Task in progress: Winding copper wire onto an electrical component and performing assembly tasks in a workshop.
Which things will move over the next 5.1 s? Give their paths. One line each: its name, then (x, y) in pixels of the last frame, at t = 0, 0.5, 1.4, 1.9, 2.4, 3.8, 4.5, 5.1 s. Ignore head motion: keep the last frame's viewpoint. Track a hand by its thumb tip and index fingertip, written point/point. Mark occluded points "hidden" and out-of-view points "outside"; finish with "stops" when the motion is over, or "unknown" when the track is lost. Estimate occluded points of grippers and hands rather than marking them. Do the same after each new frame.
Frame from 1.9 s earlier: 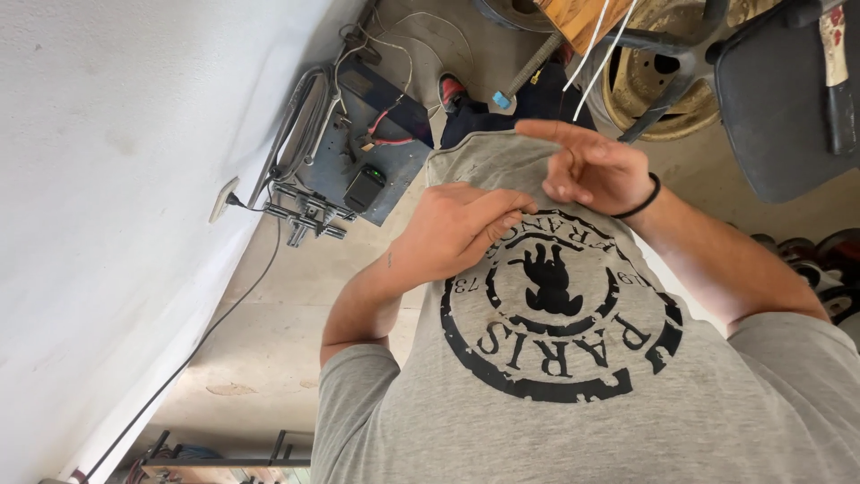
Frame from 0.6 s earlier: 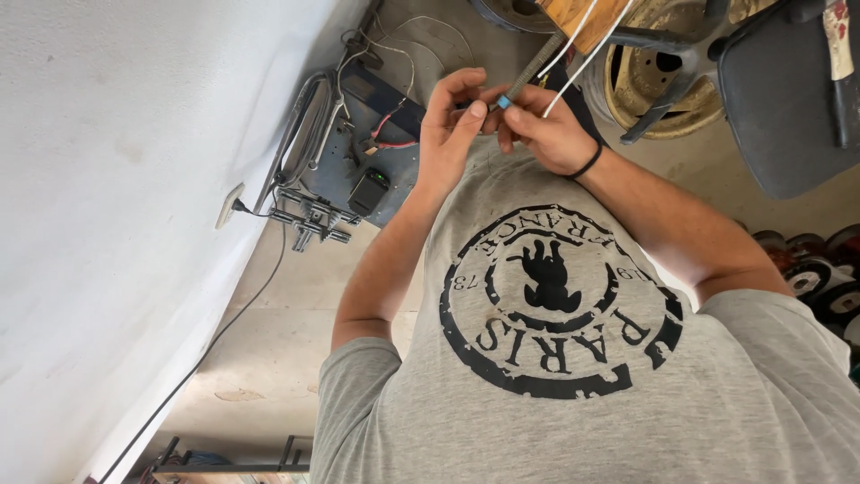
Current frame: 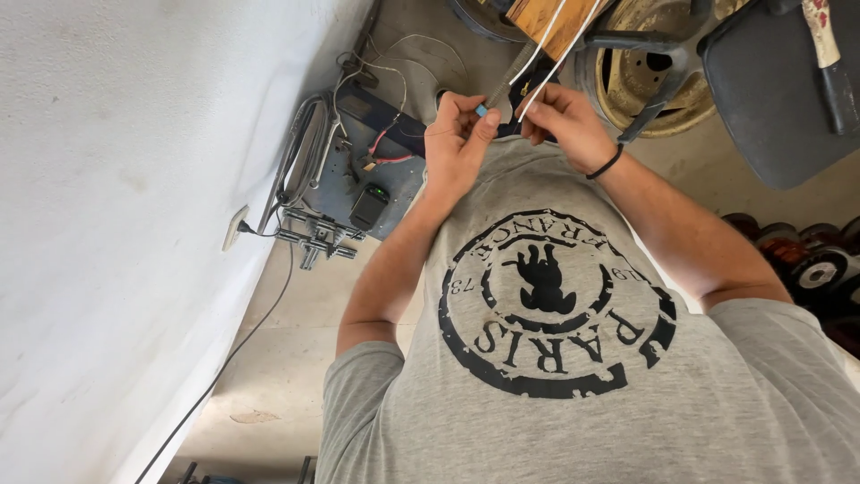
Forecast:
metal nut with blue tape: (481, 110) (481, 113) (478, 113) hidden hidden (401, 141) (371, 154) (351, 162)
wooden block with hole: (555, 21) (555, 21) (555, 21) (555, 21) (555, 21) (429, 183) (369, 182) (379, 191)
left hand: (491, 110)/(483, 112) (489, 119)/(474, 128) (490, 115)/(473, 114) (485, 108)/(484, 123) (484, 112)/(479, 128) (388, 131)/(412, 139) (317, 149)/(345, 156) (334, 156)/(359, 164)
right hand: (526, 104)/(522, 114) (514, 124)/(510, 132) (520, 119)/(519, 125) (521, 116)/(514, 122) (520, 116)/(513, 120) (440, 217)/(442, 200) unknown

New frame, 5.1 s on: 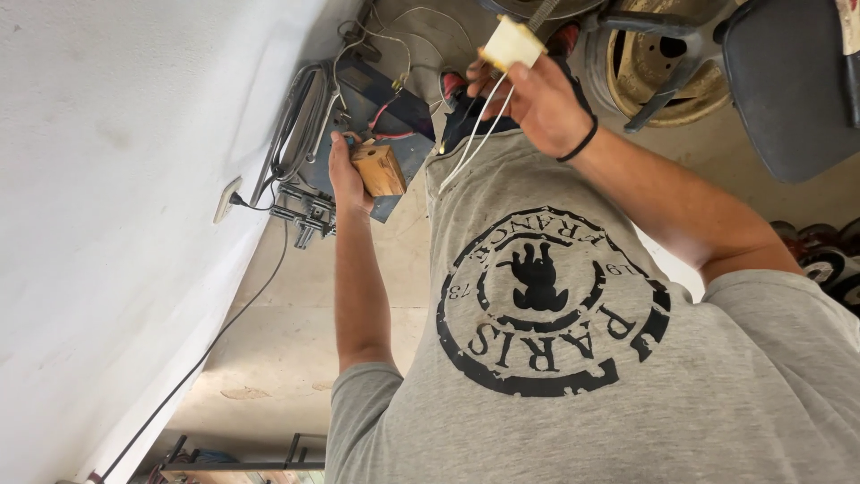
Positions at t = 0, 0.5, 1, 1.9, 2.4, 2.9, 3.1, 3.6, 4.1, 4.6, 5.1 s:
metal nut with blue tape: (351, 140) (355, 116) hidden hidden hidden hidden hidden (460, 96) (453, 118) (446, 139) (490, 102)
wooden block with hole: (379, 171) (381, 158) (388, 161) (468, 216) (474, 217) (456, 200) (454, 179) (484, 136) (474, 119) (533, 37) (579, 13)
yellow coil bobbin with wire leads: (512, 46) (487, 150) (668, 162) outside outside hidden hidden hidden hidden hidden hidden
left hand: (334, 133)/(359, 143) (341, 110)/(363, 124) (361, 107)/(373, 128) (434, 169)/(442, 187) (438, 165)/(448, 184) (424, 145)/(435, 160) (421, 121)/(436, 138) (446, 78)/(464, 102) (446, 144)/(437, 136) (466, 145)/(442, 134) (512, 105)/(482, 104)
right hand: (515, 67)/(484, 52) (487, 176)/(474, 153) (656, 183)/(677, 125) outside outside outside (715, 100)/(710, 82) (489, 148)/(490, 132) (497, 124)/(485, 116) (568, 39)/(547, 18) outside

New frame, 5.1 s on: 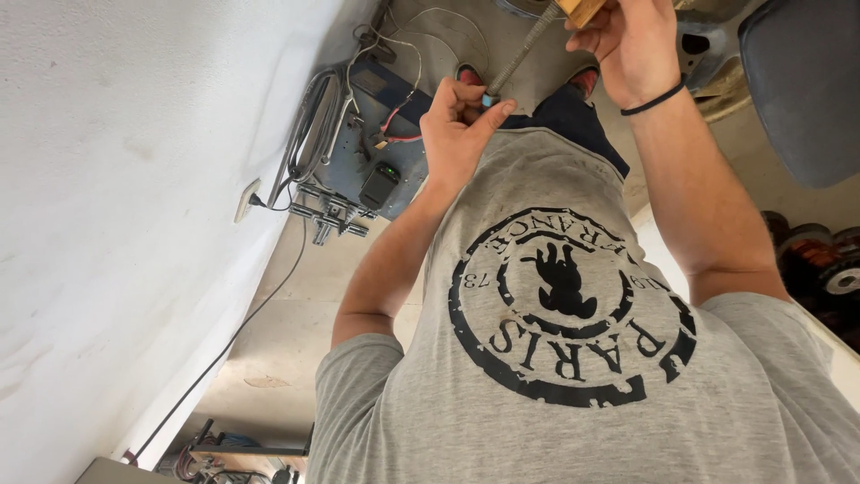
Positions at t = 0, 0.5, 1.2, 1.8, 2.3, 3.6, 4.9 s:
left hand: (511, 104)/(482, 103) (499, 104)/(481, 95) (503, 104)/(480, 99) (491, 110)/(482, 97) (506, 105)/(498, 96) (480, 96)/(474, 95) (501, 111)/(480, 105)
right hand: outside (518, 100)/(503, 95) (509, 75)/(514, 94) (502, 72)/(500, 83) (502, 73)/(499, 84) (503, 73)/(496, 81) (508, 78)/(511, 92)

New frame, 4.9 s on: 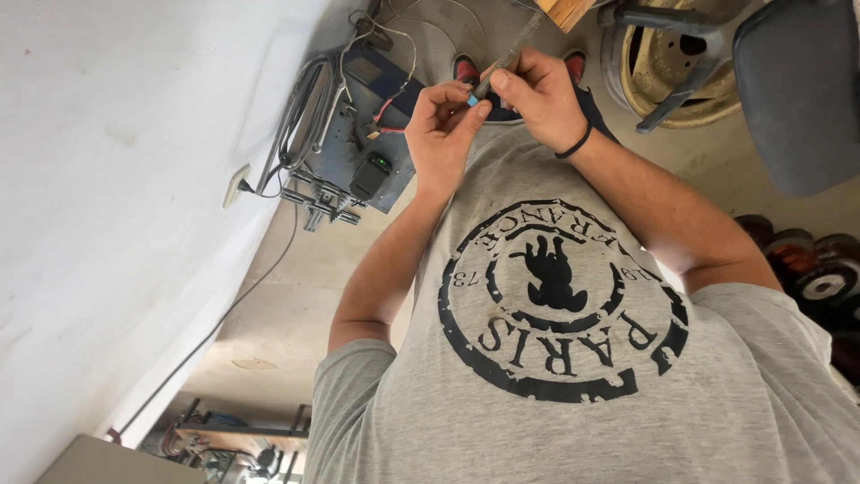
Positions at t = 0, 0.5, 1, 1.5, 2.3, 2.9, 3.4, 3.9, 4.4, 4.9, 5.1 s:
metal nut with blue tape: (473, 100) (479, 95) (487, 89) (494, 84) (478, 82) (448, 74) (434, 71) (462, 76) (434, 79) (460, 83) (463, 79)
yellow coil bobbin with wire leads: hidden outside outside outside outside outside outside outside outside outside (820, 64)
left hand: (486, 107)/(464, 100) (489, 84)/(491, 73) (497, 104)/(495, 81) (527, 115)/(489, 74) (453, 119)/(458, 115) (461, 63)/(443, 57) (439, 65)/(419, 33) (449, 74)/(416, 39) (442, 74)/(408, 61) (457, 78)/(446, 69) (538, 109)/(533, 94)
right hand: (494, 73)/(497, 87) (522, 89)/(519, 88) (492, 90)/(489, 77) (500, 72)/(505, 70) (575, 65)/(586, 78) (609, 121)/(607, 129) (770, 63)/(757, 66) outside outside (833, 53)/outside (751, 73)/(786, 44)

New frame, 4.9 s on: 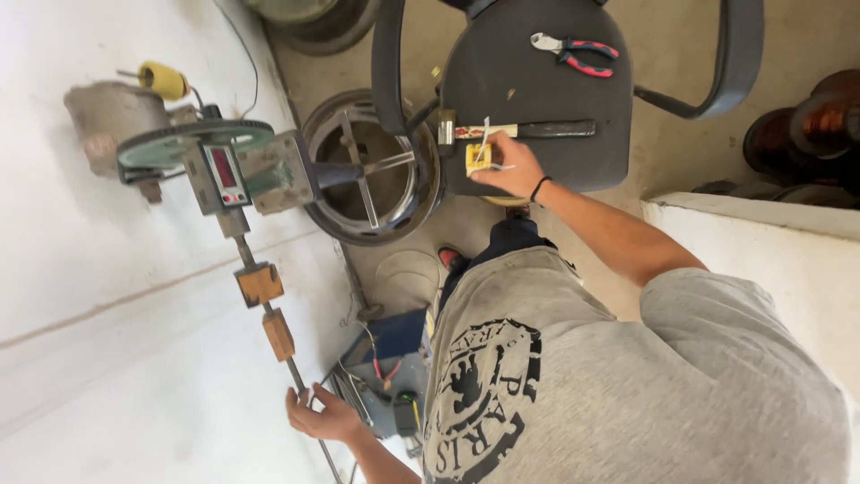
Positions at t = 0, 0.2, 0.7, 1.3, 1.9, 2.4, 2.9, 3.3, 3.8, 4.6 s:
yellow coil bobbin with wire leads: (478, 159) (454, 207) (529, 292) outside outside outside outside outside hidden hidden
left hand: (315, 384)/(301, 391) (364, 355)/(352, 355) (530, 294)/(544, 268) outside outside outside outside outside unknown
right hand: (473, 178)/(485, 150) (449, 227)/(458, 192) (515, 301)/(528, 272) (767, 278)/(790, 255) outside outside outside outside outside unknown

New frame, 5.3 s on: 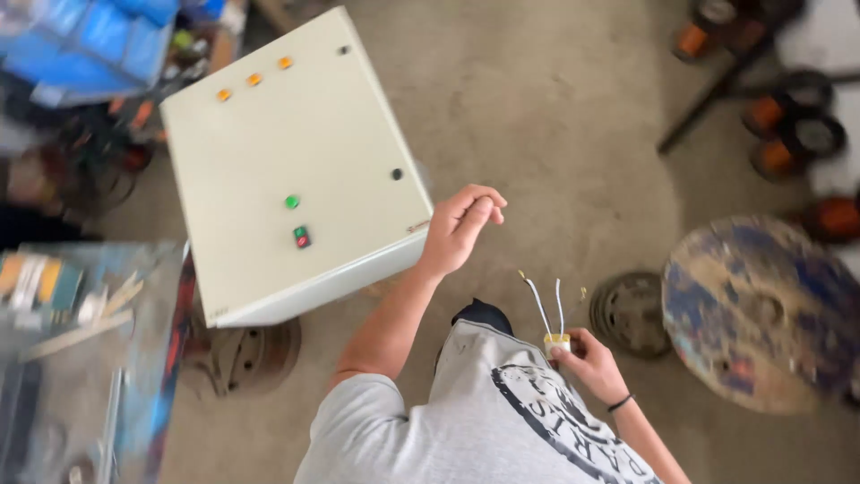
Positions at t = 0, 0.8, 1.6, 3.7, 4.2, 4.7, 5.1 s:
yellow coil bobbin with wire leads: (558, 346) (534, 72) outside outside outside (571, 125) (565, 310)
jar with orange lid: hidden hidden hidden hidden outside (528, 85) (496, 249)
left hand: (485, 198)/(500, 203) (531, 91)/(547, 41) outside outside outside (561, 106)/(575, 117) (559, 288)/(570, 293)
right hand: (552, 344)/(562, 332) (533, 72)/(543, 65) outside unknown

